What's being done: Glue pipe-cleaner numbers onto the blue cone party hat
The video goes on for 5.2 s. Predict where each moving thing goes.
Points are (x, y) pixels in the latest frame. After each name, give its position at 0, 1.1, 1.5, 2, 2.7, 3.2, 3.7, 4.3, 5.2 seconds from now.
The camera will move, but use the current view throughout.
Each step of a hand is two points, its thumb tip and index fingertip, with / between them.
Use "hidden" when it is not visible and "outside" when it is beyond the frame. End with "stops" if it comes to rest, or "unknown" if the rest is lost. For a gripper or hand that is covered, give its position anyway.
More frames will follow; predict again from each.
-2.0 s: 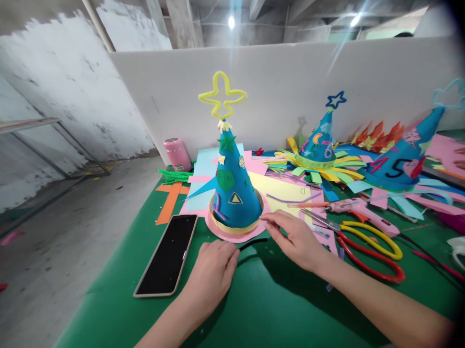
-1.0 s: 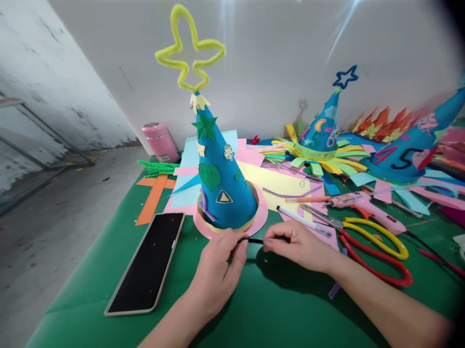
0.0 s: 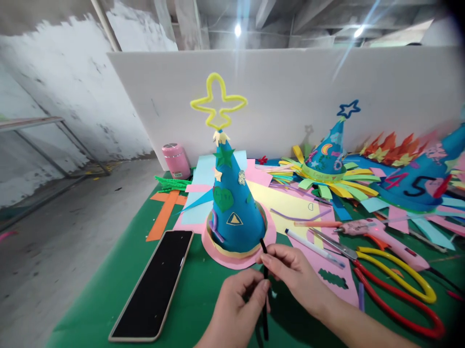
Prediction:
black pipe cleaner: (266, 280) (261, 300) (256, 307) (265, 303) (256, 281) (255, 277) (253, 276) (250, 275) (255, 271)
left hand: (271, 280)/(269, 305) (269, 282)/(269, 303) (266, 283)/(265, 305) (269, 277)/(269, 296) (257, 264)/(261, 275) (255, 264)/(258, 278) (248, 258)/(252, 276) (252, 261)/(261, 280) (255, 264)/(263, 271)
right hand: (263, 254)/(267, 271) (271, 257)/(265, 248) (275, 271)/(261, 269) (268, 266)/(268, 275) (269, 265)/(275, 277) (256, 286)/(264, 302) (264, 278)/(271, 288) (263, 278)/(268, 290) (270, 258)/(270, 269)

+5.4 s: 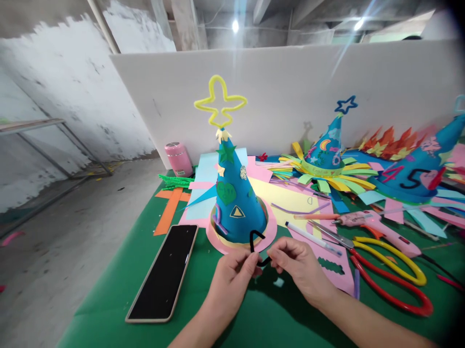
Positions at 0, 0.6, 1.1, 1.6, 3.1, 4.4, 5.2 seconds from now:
black pipe cleaner: (258, 262) (250, 253) (256, 252) (261, 252) (258, 254) (259, 245) (272, 254)
left hand: (261, 256)/(262, 270) (256, 252)/(253, 277) (257, 252)/(260, 252) (261, 243)/(259, 252) (259, 246)/(252, 262) (263, 248)/(259, 262) (269, 252)/(273, 264)
right hand: (269, 250)/(269, 259) (263, 261)/(257, 264) (262, 261)/(262, 271) (267, 261)/(274, 271) (264, 259)/(270, 270) (273, 242)/(270, 246) (269, 222)/(272, 230)

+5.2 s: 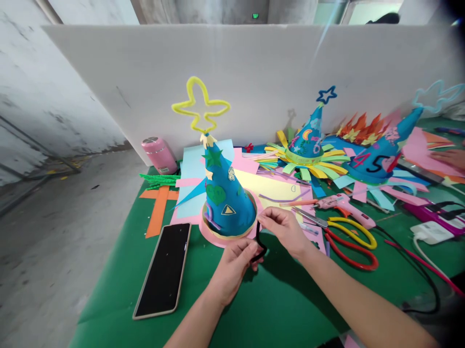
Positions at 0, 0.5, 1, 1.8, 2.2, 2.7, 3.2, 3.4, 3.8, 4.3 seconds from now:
black pipe cleaner: (262, 246) (253, 239) (258, 241) (262, 245) (259, 246) (259, 252) (257, 249) (251, 248) (258, 254) (260, 255)
left hand: (259, 244)/(262, 253) (259, 245)/(257, 257) (258, 249)/(257, 259) (265, 254)/(262, 262) (263, 250)/(266, 258) (263, 249)/(264, 256) (258, 244)/(257, 255) (253, 239)/(251, 253) (261, 247)/(255, 262) (256, 243)/(259, 248)
right hand: (258, 218)/(261, 225) (255, 231)/(256, 238) (256, 238)/(259, 247) (255, 233)/(262, 242) (254, 235)/(255, 243) (254, 236)/(256, 244) (253, 234)/(249, 238) (251, 238)/(244, 233) (256, 233)/(248, 229) (257, 231)/(256, 238)

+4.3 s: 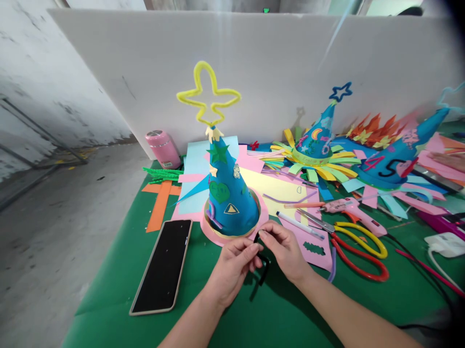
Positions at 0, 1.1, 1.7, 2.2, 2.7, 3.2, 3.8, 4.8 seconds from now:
black pipe cleaner: (263, 258) (251, 251) (257, 253) (260, 261) (268, 267) (255, 249) (255, 252) (261, 261)
left hand: (260, 245)/(262, 250) (248, 236)/(251, 243) (255, 242)/(257, 250) (260, 246)/(262, 256) (263, 251)/(263, 260) (252, 240)/(251, 248) (253, 243)/(252, 249) (259, 247)/(257, 255)
right hand: (261, 233)/(260, 240) (252, 243)/(253, 257) (260, 233)/(262, 244) (258, 231)/(262, 242) (263, 238)/(270, 248) (256, 253)/(259, 261) (258, 255)/(265, 269) (264, 237)/(263, 247)

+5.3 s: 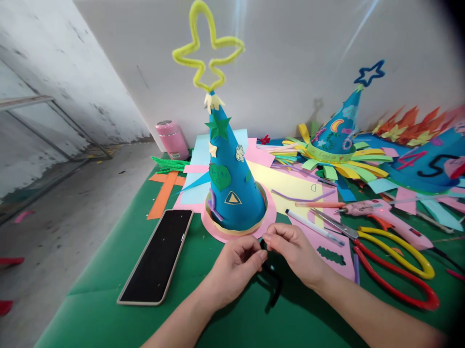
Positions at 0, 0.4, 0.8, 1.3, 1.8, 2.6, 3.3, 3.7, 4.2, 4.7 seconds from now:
black pipe cleaner: (267, 270) (270, 266) (270, 275) (254, 251) (251, 253) (252, 245) (251, 237) (260, 251) (256, 247) (253, 245)
left hand: (269, 252)/(261, 268) (267, 247)/(266, 255) (266, 247)/(263, 260) (252, 233)/(250, 244) (246, 236)/(253, 247) (247, 231)/(250, 241) (258, 238)/(256, 248) (262, 246)/(260, 259) (261, 243)/(259, 255) (259, 239)/(257, 249)
right hand: (265, 235)/(276, 252) (265, 235)/(272, 252) (264, 235)/(271, 253) (253, 257)/(261, 277) (256, 264)/(254, 281) (258, 249)/(252, 265) (259, 246)/(259, 259) (264, 252)/(266, 267) (264, 254)/(259, 265) (259, 255)/(255, 265)

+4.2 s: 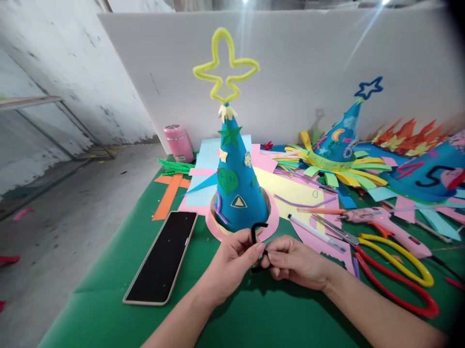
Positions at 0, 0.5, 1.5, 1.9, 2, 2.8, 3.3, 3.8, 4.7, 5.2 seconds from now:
black pipe cleaner: (261, 248) (259, 246) (273, 227) (269, 226) (269, 226) (268, 243) (264, 247) (268, 255) (262, 252) (270, 251)
left hand: (266, 244)/(264, 257) (265, 241)/(262, 250) (266, 243)/(269, 240) (263, 239)/(267, 234) (262, 237)/(267, 234) (266, 252)/(272, 259) (263, 238)/(264, 247) (269, 245)/(264, 255) (265, 253)/(263, 266) (271, 245)/(271, 259)
right hand: (269, 256)/(264, 267) (264, 257)/(260, 267) (273, 231)/(265, 238) (268, 231)/(264, 242) (268, 230)/(265, 239) (271, 244)/(276, 260) (266, 248)/(276, 259) (271, 233)/(268, 239) (269, 235)/(285, 254) (272, 230)/(278, 245)

